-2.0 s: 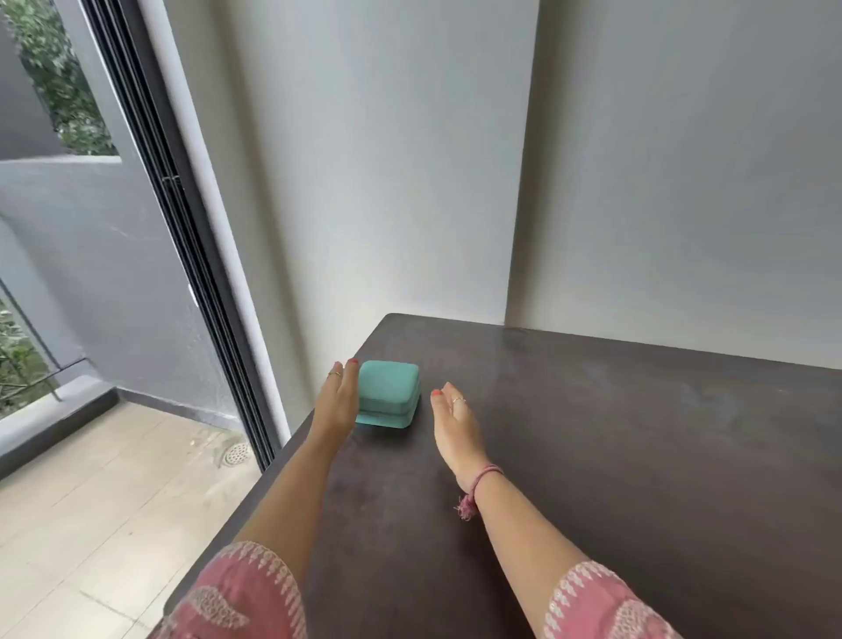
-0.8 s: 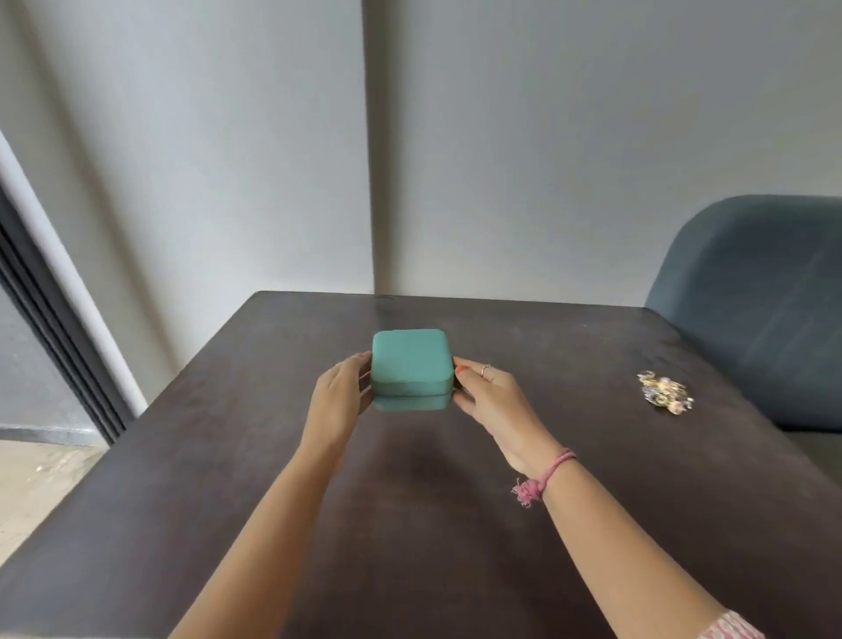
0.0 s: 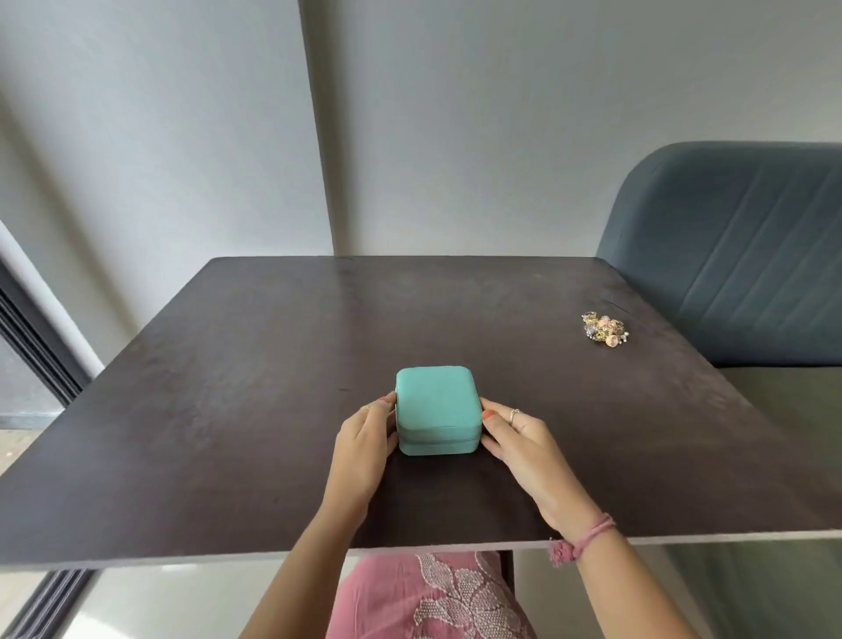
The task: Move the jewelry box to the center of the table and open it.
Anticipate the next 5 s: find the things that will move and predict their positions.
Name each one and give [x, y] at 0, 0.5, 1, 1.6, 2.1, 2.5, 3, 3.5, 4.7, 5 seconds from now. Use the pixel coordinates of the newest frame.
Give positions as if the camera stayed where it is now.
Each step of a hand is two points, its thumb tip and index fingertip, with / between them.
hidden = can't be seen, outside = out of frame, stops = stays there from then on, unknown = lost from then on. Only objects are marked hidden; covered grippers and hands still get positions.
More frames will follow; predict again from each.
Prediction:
left hand: [384, 401]/[401, 386] [441, 438]/[388, 359] [434, 453]/[414, 353] [435, 452]/[419, 356] [437, 452]/[419, 357] [439, 456]/[407, 354] [438, 461]/[386, 418] [434, 444]/[423, 446] [393, 378]/[399, 375] [402, 360]/[407, 356]
right hand: [486, 414]/[469, 395] [485, 391]/[477, 372] [455, 366]/[434, 372] [464, 375]/[449, 379] [494, 435]/[482, 433] [452, 465]/[450, 463] [477, 383]/[473, 366] [447, 396]/[437, 369] stops

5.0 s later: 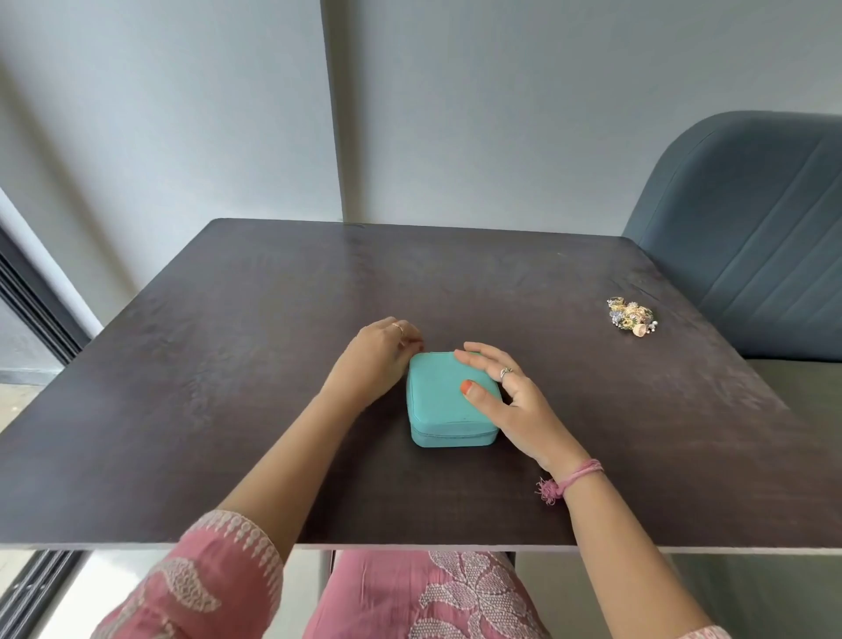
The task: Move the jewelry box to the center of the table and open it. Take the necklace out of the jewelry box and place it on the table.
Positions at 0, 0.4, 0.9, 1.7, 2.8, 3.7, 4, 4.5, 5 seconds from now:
teal jewelry box: [453, 398] [453, 399] [455, 399] [454, 381] [451, 377] [447, 377] stops
gold necklace with ring pendant: hidden hidden hidden [469, 367] [469, 367] [463, 370] [460, 369] [460, 358] [472, 347]
left hand: [416, 341]/[422, 337] [444, 449]/[403, 348] [442, 446]/[395, 340] [448, 444]/[410, 329] [409, 323]/[428, 321] [405, 322]/[425, 322] [403, 322]/[422, 321] [407, 323]/[420, 318] [408, 308]/[385, 279]
right hand: [464, 385]/[453, 355] [465, 398]/[465, 350] [480, 438]/[473, 366] [491, 316]/[472, 337] [502, 310]/[504, 295] [481, 314]/[483, 327] [484, 297]/[485, 311] [483, 277]/[482, 280] [495, 271]/[491, 262]

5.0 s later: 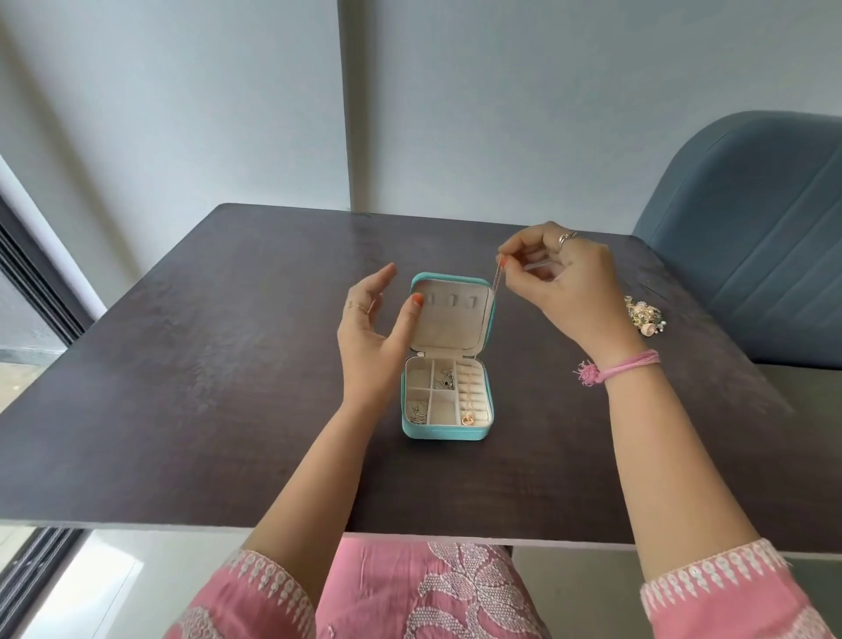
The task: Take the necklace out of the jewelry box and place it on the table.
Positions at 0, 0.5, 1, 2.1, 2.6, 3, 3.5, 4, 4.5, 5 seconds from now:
gold necklace with ring pendant: [482, 339] [499, 330] [524, 283] [590, 265] [605, 286] [598, 316] [551, 376] [541, 394] stops
left hand: [417, 298]/[395, 268] [519, 288]/[516, 271] [517, 268]/[527, 270] [553, 358]/[558, 358] [577, 395]/[578, 380] [574, 411]/[569, 399] [555, 450]/[552, 450] [543, 464]/[550, 467] [542, 468]/[548, 473] [552, 467]/[536, 461]
right hand: [507, 263]/[504, 253] [532, 218]/[528, 206] [551, 195]/[544, 172] [628, 137]/[630, 115] [626, 167]/[625, 144] [611, 192]/[600, 175] [545, 285]/[531, 273] [522, 323]/[519, 312] [518, 327]/[516, 317] [522, 320]/[517, 311]

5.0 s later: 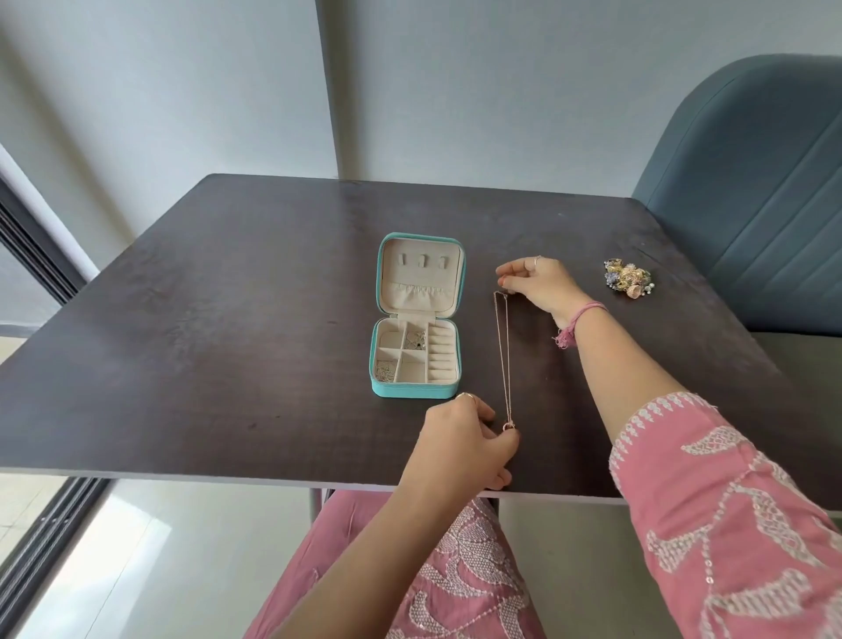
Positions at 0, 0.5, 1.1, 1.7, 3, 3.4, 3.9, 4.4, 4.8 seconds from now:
gold necklace with ring pendant: [504, 358] [484, 374] stops
silver necklace with heart pendant: [416, 341] [416, 341] [415, 343] [415, 344] [423, 279] [420, 309] [433, 287] [464, 304] [436, 313]
left hand: [514, 424]/[500, 418] [402, 363]/[382, 337] [413, 371]/[383, 345] [406, 361]/[377, 329] [415, 324]/[428, 311] [415, 306]/[430, 305] [439, 276]/[462, 278] [426, 277]/[447, 251] [426, 277]/[455, 272]
right hand: [503, 283]/[497, 275] [451, 284]/[451, 284] [417, 329]/[413, 330] [423, 329]/[440, 344] [439, 227]/[438, 234] [439, 280]/[434, 281] [428, 246]/[399, 270] [473, 272]/[464, 288] [451, 280]/[429, 291]

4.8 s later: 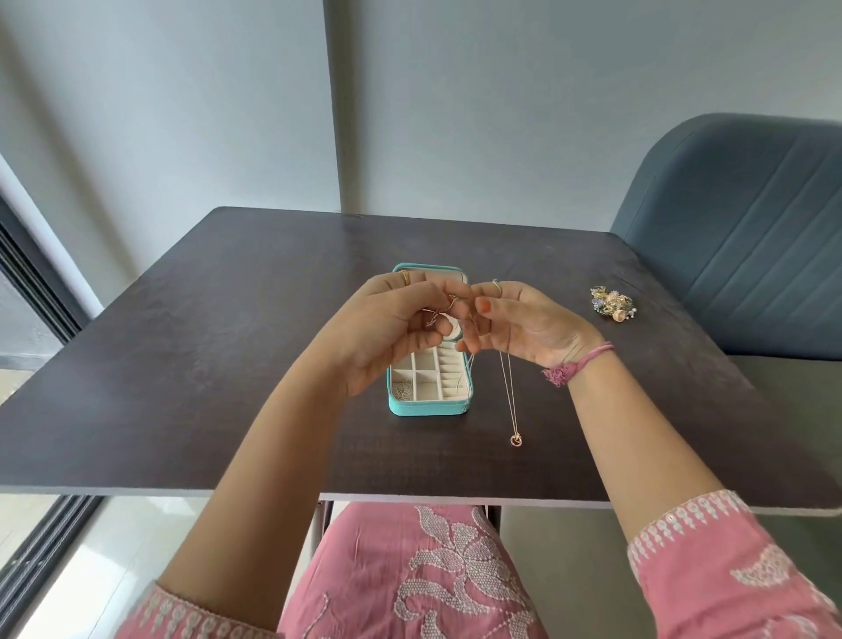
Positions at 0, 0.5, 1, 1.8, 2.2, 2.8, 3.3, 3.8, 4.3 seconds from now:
silver necklace with heart pendant: [460, 329] [467, 323] [476, 287] [500, 278] [512, 294] [531, 278] [549, 284] [557, 302] [553, 339]
left hand: [449, 299]/[475, 294] [449, 290]/[465, 285] [414, 251]/[427, 244] [420, 343]/[428, 330] [475, 375]/[458, 360] [510, 380]/[497, 366] [528, 391]/[525, 371] [545, 404]/[526, 386] [548, 412]/[542, 421]
right hand: [471, 301]/[449, 312] [455, 301]/[450, 313] [497, 282]/[494, 302] [564, 221]/[552, 230] [551, 194]/[548, 212] [554, 180]/[548, 187] [572, 191]/[571, 182] [573, 223]/[570, 212] [556, 274]/[547, 269]

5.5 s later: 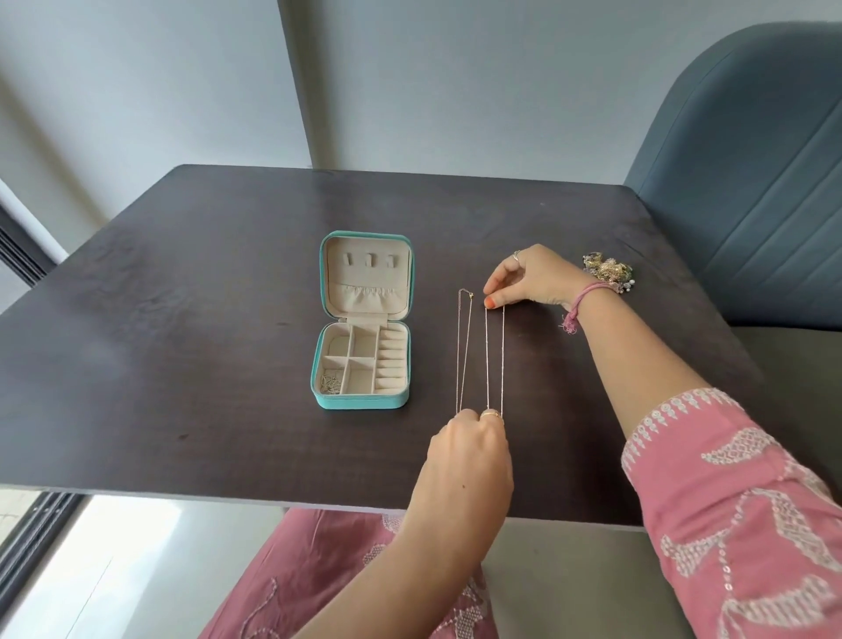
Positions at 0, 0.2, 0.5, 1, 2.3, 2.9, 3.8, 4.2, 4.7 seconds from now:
teal jewelry box: [363, 332] [363, 332] [363, 332] [363, 332] [359, 308] [359, 310] [346, 342] stops
thin silver chain necklace: [330, 381] [330, 381] [330, 381] hidden hidden [330, 378] [354, 250] [377, 252] [368, 240]
left hand: [496, 465]/[498, 462] [498, 457]/[500, 458] [493, 423]/[495, 441] [361, 377]/[356, 369] [340, 396]/[318, 362] [340, 395]/[318, 361] [369, 327]/[376, 285] [370, 261]/[398, 264] [362, 252]/[374, 264]
right hand: [485, 310]/[487, 295] [486, 309]/[490, 295] [485, 307]/[485, 293] [484, 265]/[485, 254] [325, 334]/[317, 339] [331, 361]/[333, 374] [360, 199]/[357, 209] [377, 171]/[371, 181] [384, 201]/[373, 187]

